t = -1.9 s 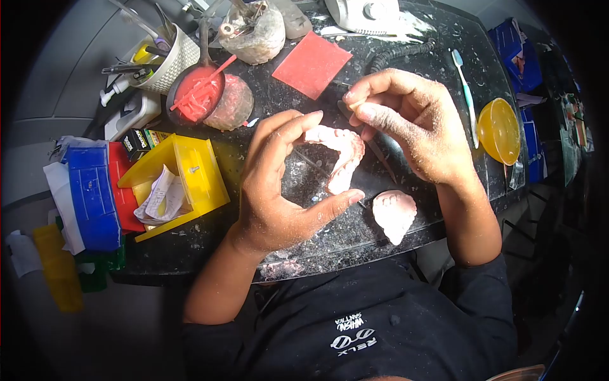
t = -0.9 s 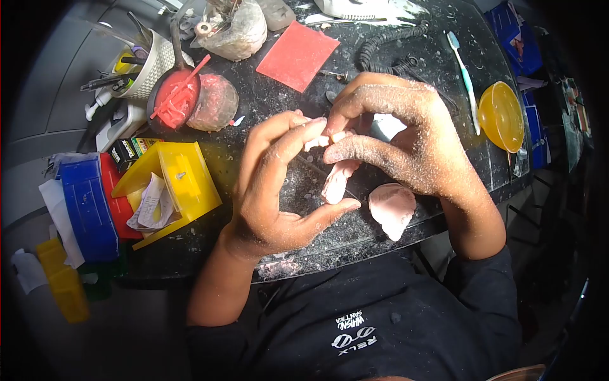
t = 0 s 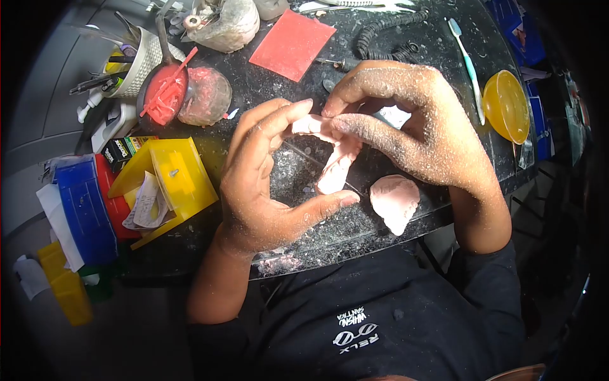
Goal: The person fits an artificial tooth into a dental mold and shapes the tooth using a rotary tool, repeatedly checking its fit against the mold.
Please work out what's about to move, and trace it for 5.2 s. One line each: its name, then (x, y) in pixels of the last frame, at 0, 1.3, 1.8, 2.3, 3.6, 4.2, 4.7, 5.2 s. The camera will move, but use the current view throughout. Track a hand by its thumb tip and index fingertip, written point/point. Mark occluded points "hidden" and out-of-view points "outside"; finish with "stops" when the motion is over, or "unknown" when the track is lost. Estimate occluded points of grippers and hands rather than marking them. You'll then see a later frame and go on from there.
horseshoe-shaped pink dental mold: (344, 150) (340, 150) (344, 158) (341, 162) (345, 163) stops
small artificial tooth: (326, 119) hidden (320, 122) (320, 127) hidden (323, 131) (325, 134) (327, 137)
left hand: (345, 198)/(302, 104) (342, 191)/(312, 109) (342, 196)/(310, 110) (349, 201)/(309, 108) (336, 226)/(302, 104) (341, 220)/(301, 104) stops
right hand: (346, 128)/(342, 115) (350, 143)/(357, 123) (343, 132)/(339, 114) (337, 137)/(333, 120) (335, 129)/(331, 130) (329, 141)/(328, 131) (332, 132)/(327, 130) (333, 128)/(330, 129)

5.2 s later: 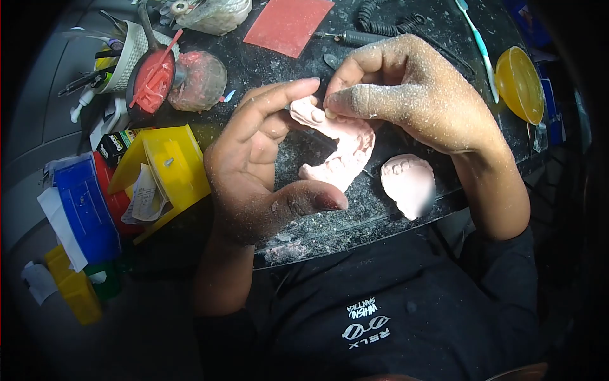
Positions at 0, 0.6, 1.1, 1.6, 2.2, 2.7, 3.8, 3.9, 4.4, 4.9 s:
horseshoe-shaped pink dental mold: (352, 145) (354, 145) (352, 144) (352, 147) (350, 141) (341, 136) (294, 131) (295, 131) (298, 133) (299, 135)
left hand: (348, 210)/(309, 83) (349, 216)/(309, 85) (347, 214)/(309, 86) (346, 206)/(292, 78) (341, 217)/(305, 81) (293, 180)/(284, 72) (273, 113)/(260, 57) (274, 114)/(262, 57) (280, 116)/(264, 59) (281, 119)/(267, 62)
right hand: (337, 102)/(333, 104) (340, 105)/(333, 107) (337, 104)/(332, 106) (335, 122)/(331, 109) (337, 99)/(331, 105) (343, 94)/(333, 95) (328, 117)/(306, 98) (330, 116)/(307, 96) (331, 114)/(308, 97) (333, 120)/(308, 100)

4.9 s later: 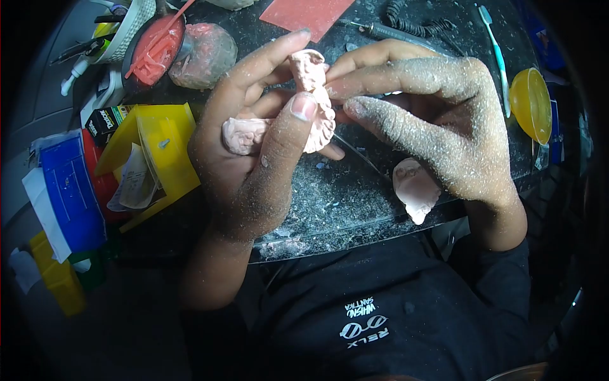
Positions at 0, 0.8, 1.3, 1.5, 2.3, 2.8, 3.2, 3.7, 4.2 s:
horseshoe-shaped pink dental mold: (323, 126) (317, 122) (337, 127) (338, 133) (344, 137) stops
small artificial tooth: hidden (331, 99) (339, 88) (340, 89) (342, 94) (342, 99) stops
left hand: (305, 105)/(294, 40) (320, 122)/(293, 43) (368, 157)/(299, 44) (376, 182)/(297, 44) (378, 215)/(307, 48) (369, 180)/(293, 50) (376, 216)/(292, 49) (376, 208)/(300, 54) (370, 211)/(309, 55)
right hand: (365, 114)/(341, 88) (360, 104)/(343, 88) (360, 88)/(345, 86) (361, 89)/(347, 87) (359, 97)/(345, 83) stops

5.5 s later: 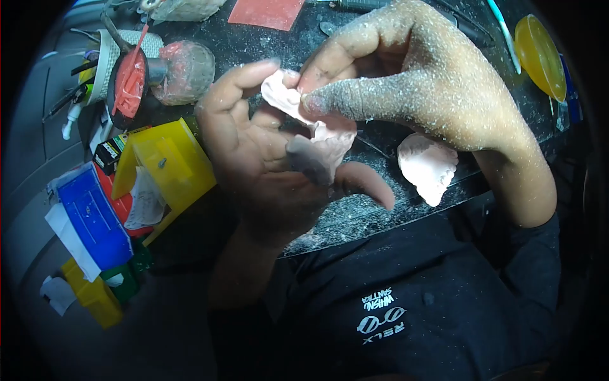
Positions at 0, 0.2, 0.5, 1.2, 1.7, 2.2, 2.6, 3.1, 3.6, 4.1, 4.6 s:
horseshoe-shaped pink dental mold: (333, 136) (331, 142) (330, 155) (327, 152) (329, 157) (330, 155) (331, 155) (331, 158) (294, 111) stops
small artificial tooth: (304, 98) (306, 106) (309, 112) (300, 117) (298, 115) (308, 118) (307, 119) (299, 114) (307, 41) (280, 94) (250, 101)
left hand: (390, 205)/(266, 63) (395, 193)/(263, 76) (390, 156)/(262, 85) (363, 140)/(274, 87) (365, 142)/(268, 96) (369, 144)/(264, 94) (361, 147)/(262, 98) (379, 157)/(265, 99) (351, 124)/(249, 57) (281, 116)/(274, 82) (256, 113)/(228, 102)
right hand: (324, 98)/(314, 104) (333, 86)/(328, 113) (329, 95)/(337, 122) (314, 101)/(333, 128) (311, 107)/(332, 122) (341, 96)/(356, 137) (330, 99)/(347, 127) (330, 105)/(340, 127) (337, 42)/(318, 26) (297, 103)/(300, 72) (378, 16)/outside

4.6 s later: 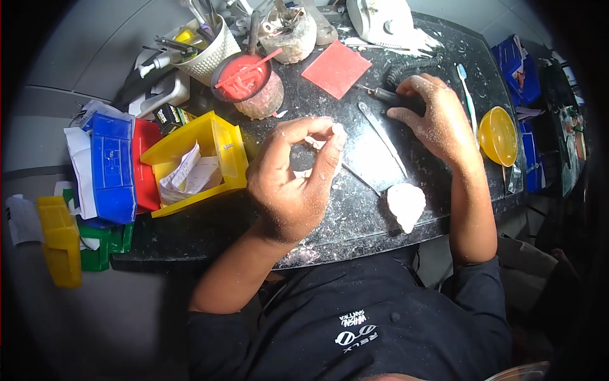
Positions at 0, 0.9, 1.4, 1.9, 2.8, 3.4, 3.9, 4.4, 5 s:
small artificial tooth: (337, 129) (353, 149) (348, 140) (343, 134) (341, 132) (342, 133) (343, 134) (340, 135) (319, 135)
rotary handpiece with coiled cord: (390, 97) (384, 146) (380, 147) (376, 143) (374, 142) (375, 144) (374, 145) (374, 142) (382, 156)
left hand: (334, 137)/(328, 123) (349, 170)/(337, 141) (341, 162)/(334, 135) (340, 156)/(331, 131) (338, 153)/(329, 128) (339, 153)/(330, 129) (338, 151)/(329, 129) (337, 150)/(329, 128) (313, 153)/(306, 126)
right hand: (395, 107)/(402, 90) (338, 182)/(379, 156) (334, 171)/(376, 156) (332, 168)/(377, 159) (332, 162)/(375, 159) (332, 160)/(378, 161) (332, 159)/(378, 162) (332, 164)/(381, 161) (340, 171)/(377, 165)

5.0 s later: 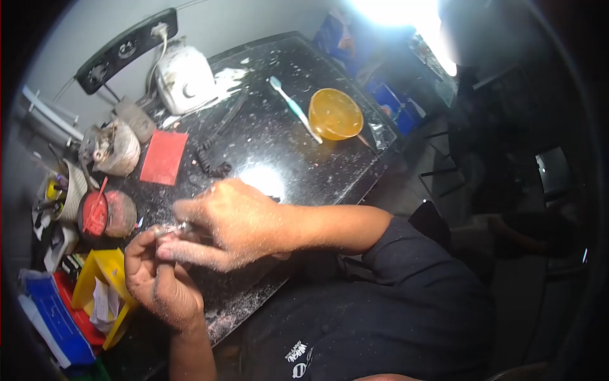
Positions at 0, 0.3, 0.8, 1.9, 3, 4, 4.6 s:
small artificial tooth: (158, 233) (156, 235) (144, 225) (162, 221) (161, 222) (170, 224) (173, 218)
rotary handpiece with coiled cord: (188, 231) (191, 225) (190, 224) (192, 218) (197, 220) (202, 209) (202, 205)
left hand: (164, 248)/(146, 232) (161, 249)/(146, 232) (155, 246)/(141, 228) (165, 237)/(153, 224) (161, 239)/(154, 231) (168, 230)/(164, 220) (173, 228)/(173, 216)
right hand: (172, 259)/(206, 232) (171, 256)/(209, 229) (172, 251)/(208, 228) (165, 242)/(209, 227) (168, 242)/(212, 226) (194, 230)/(179, 217) (186, 225)/(178, 212)

